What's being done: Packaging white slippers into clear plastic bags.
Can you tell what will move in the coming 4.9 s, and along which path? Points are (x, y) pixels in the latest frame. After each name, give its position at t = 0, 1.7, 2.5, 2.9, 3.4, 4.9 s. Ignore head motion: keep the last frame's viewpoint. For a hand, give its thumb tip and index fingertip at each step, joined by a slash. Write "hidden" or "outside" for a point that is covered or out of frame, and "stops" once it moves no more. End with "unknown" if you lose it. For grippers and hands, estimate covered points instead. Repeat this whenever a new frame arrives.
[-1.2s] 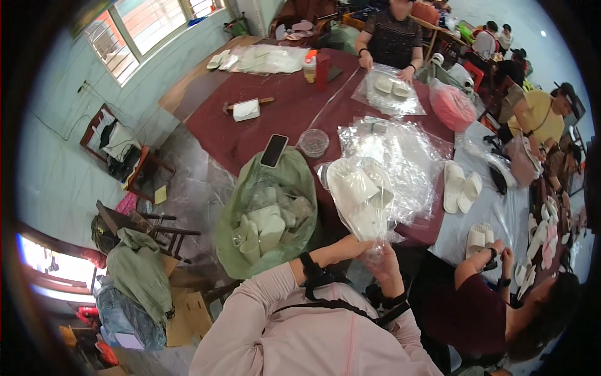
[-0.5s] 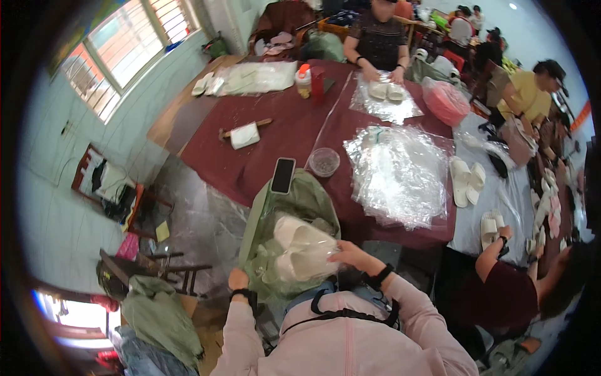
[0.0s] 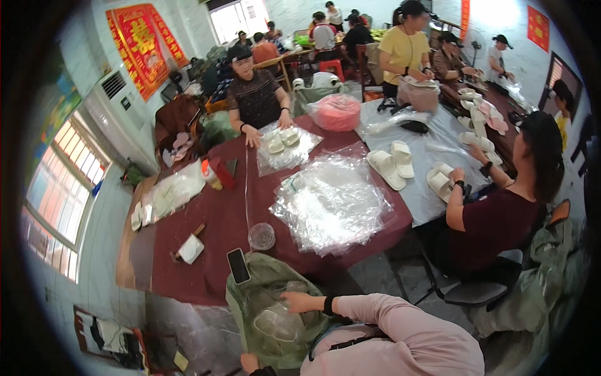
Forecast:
pair of white slippers: (392, 165) (392, 165) (392, 165) (392, 165) (389, 168) (375, 203)
left hand: (252, 356)/(251, 357) (339, 236)/(336, 222) (338, 240)/(342, 232) (345, 245)/(349, 231) (350, 248)/(348, 233) (346, 240)/(347, 231)
right hand: (289, 312)/(281, 300) (383, 225)/(383, 217) (358, 226)/(357, 213) (383, 192)/(386, 183) (385, 182)/(385, 176) (388, 206)/(380, 204)

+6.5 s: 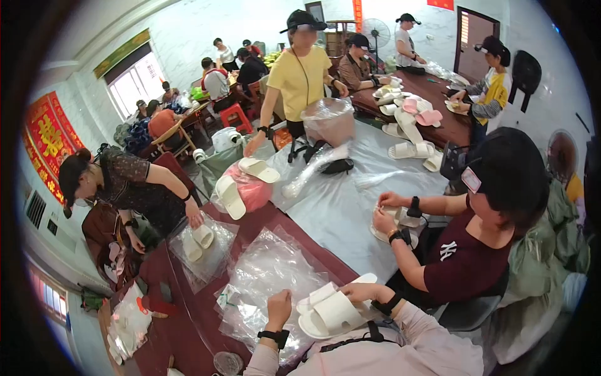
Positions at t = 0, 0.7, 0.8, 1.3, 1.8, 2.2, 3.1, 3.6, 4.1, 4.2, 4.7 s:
pair of white slippers: (336, 308) (337, 293) (339, 289) (326, 277) (304, 276) (293, 278) (276, 291) (284, 301) stops
clear plastic bag: (277, 280) (271, 267) (273, 272) (272, 263) (275, 256) (287, 272) (278, 285) (286, 296) (285, 290) stops
left hand: (291, 295)/(290, 295) (295, 288)/(298, 277) (297, 291)/(300, 280) (310, 286)/(306, 267) (311, 298)/(309, 278) (314, 314)/(311, 295) (280, 318)/(276, 302) (303, 356)/(297, 349) (292, 374)/(299, 375) (291, 371)/(299, 373) (285, 372)/(293, 375)
right hand: (342, 304)/(335, 302) (332, 299)/(328, 296) (334, 295)/(330, 291) (332, 301)/(325, 294) (318, 303)/(314, 300) (304, 303)/(302, 292) (320, 309)/(306, 293) (323, 296)/(318, 292) (323, 290)/(319, 288) stops

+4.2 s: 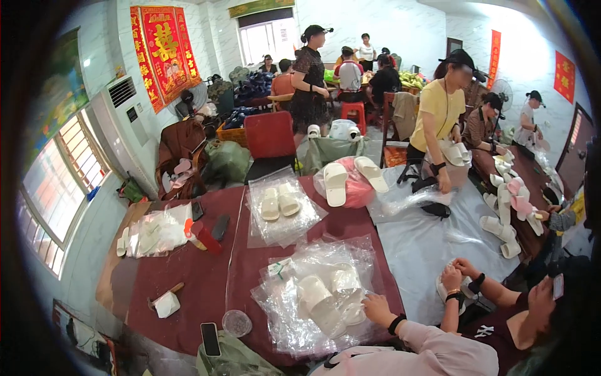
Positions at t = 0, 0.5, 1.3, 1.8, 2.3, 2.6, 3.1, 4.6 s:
pair of white slippers: (332, 299) (331, 297) (335, 296) (324, 292) (326, 294) (322, 295) (327, 297) (324, 345)
clear plastic bag: (332, 291) (331, 290) (333, 289) (327, 289) (326, 293) (325, 293) (328, 293) (322, 342)
left hand: (280, 361)/(284, 366) (273, 357)/(276, 364) outside (306, 333)/(293, 335) (309, 334)/(290, 320) (320, 346)/(304, 324) (318, 336)/(303, 320) (319, 362)/(319, 359)
right hand: (365, 308)/(363, 304) (363, 306)/(362, 302) (364, 307)/(370, 304) (353, 292)/(353, 297) (352, 289)/(349, 295) (350, 292)/(346, 297) (353, 305)/(349, 310) (355, 374)/(370, 337)

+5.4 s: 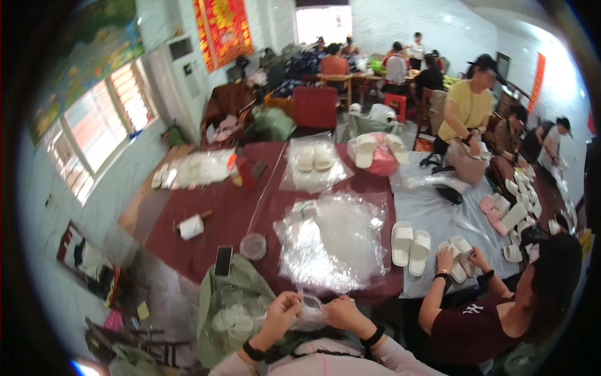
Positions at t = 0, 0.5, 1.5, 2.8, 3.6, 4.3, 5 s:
pair of white slippers: (310, 318) (328, 299) (237, 324) (241, 322) hidden hidden hidden
clear plastic bag: (309, 311) (333, 299) (240, 320) (241, 319) hidden hidden hidden
left hand: (300, 306)/(301, 300) (255, 341)/(242, 326) (193, 336)/(195, 340) (211, 327)/(207, 331) (220, 288)/(213, 282) (331, 279)/(333, 269) (325, 289)/(330, 276)
right hand: (325, 318)/(328, 313) (342, 300)/(351, 294) (232, 317)/(242, 308) (308, 280)/(310, 278) (356, 268)/(358, 263) (361, 270)/(362, 265) (400, 258)/(406, 254)

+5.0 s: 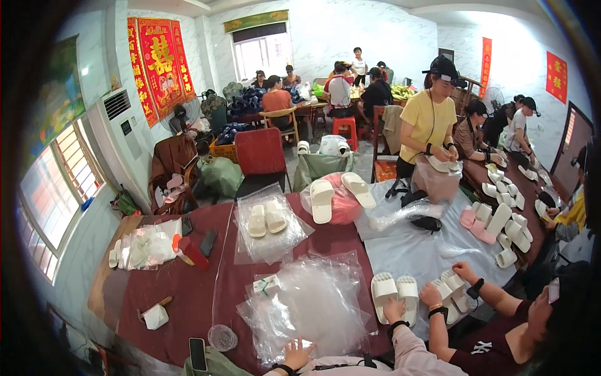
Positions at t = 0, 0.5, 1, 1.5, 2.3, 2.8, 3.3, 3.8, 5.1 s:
pair of white slippers: (394, 297) (392, 294) (384, 298) (352, 345) outside (343, 359) (340, 338) (335, 320) (333, 313)
clear plastic bag: (315, 308) (315, 308) (315, 308) (315, 308) (318, 305) (317, 306) (324, 312) (329, 305) (331, 305)
left hand: (313, 357)/(314, 343) (313, 357)/(313, 344) (314, 357)/(315, 343) (311, 350)/(312, 341) (310, 337)/(314, 331) (318, 336)/(322, 323) (339, 345)/(351, 333) (339, 351)/(347, 338) (315, 351)/(313, 338)
right hand: (385, 306)/(390, 299) (384, 301)/(392, 295) (381, 306)/(382, 303) (365, 343)/(354, 340) outside/(341, 371) (337, 365)/(342, 351) (334, 351)/(338, 338) (330, 336)/(330, 322) (328, 341)/(328, 328)

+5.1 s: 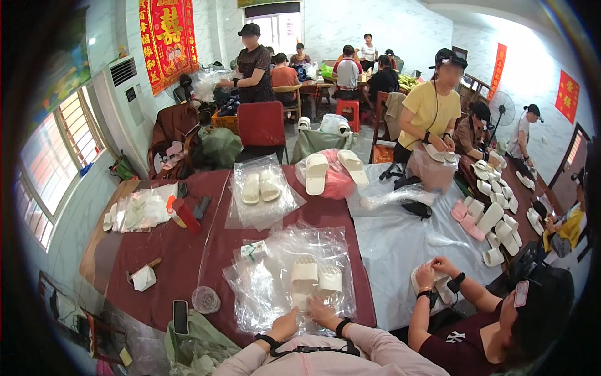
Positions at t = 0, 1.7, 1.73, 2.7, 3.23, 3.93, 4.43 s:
pair of white slippers: (316, 285) (321, 279) (323, 280) (309, 293) (315, 293) (203, 329) (216, 365)
clear plastic bag: (315, 277) (320, 279) (321, 279) (312, 284) (317, 284) (219, 319) (224, 354)
left hand: (295, 323)/(295, 309) (303, 317)/(309, 307) (304, 316)/(309, 306) (307, 328)/(314, 316) (243, 368)/(229, 365) outside/(242, 370) outside
right hand: (309, 314)/(310, 300) (314, 320)/(310, 310) (314, 321)/(311, 311) (324, 321)/(323, 303) (337, 304)/(338, 293) (241, 328)/(238, 326) (226, 341)/(224, 341)

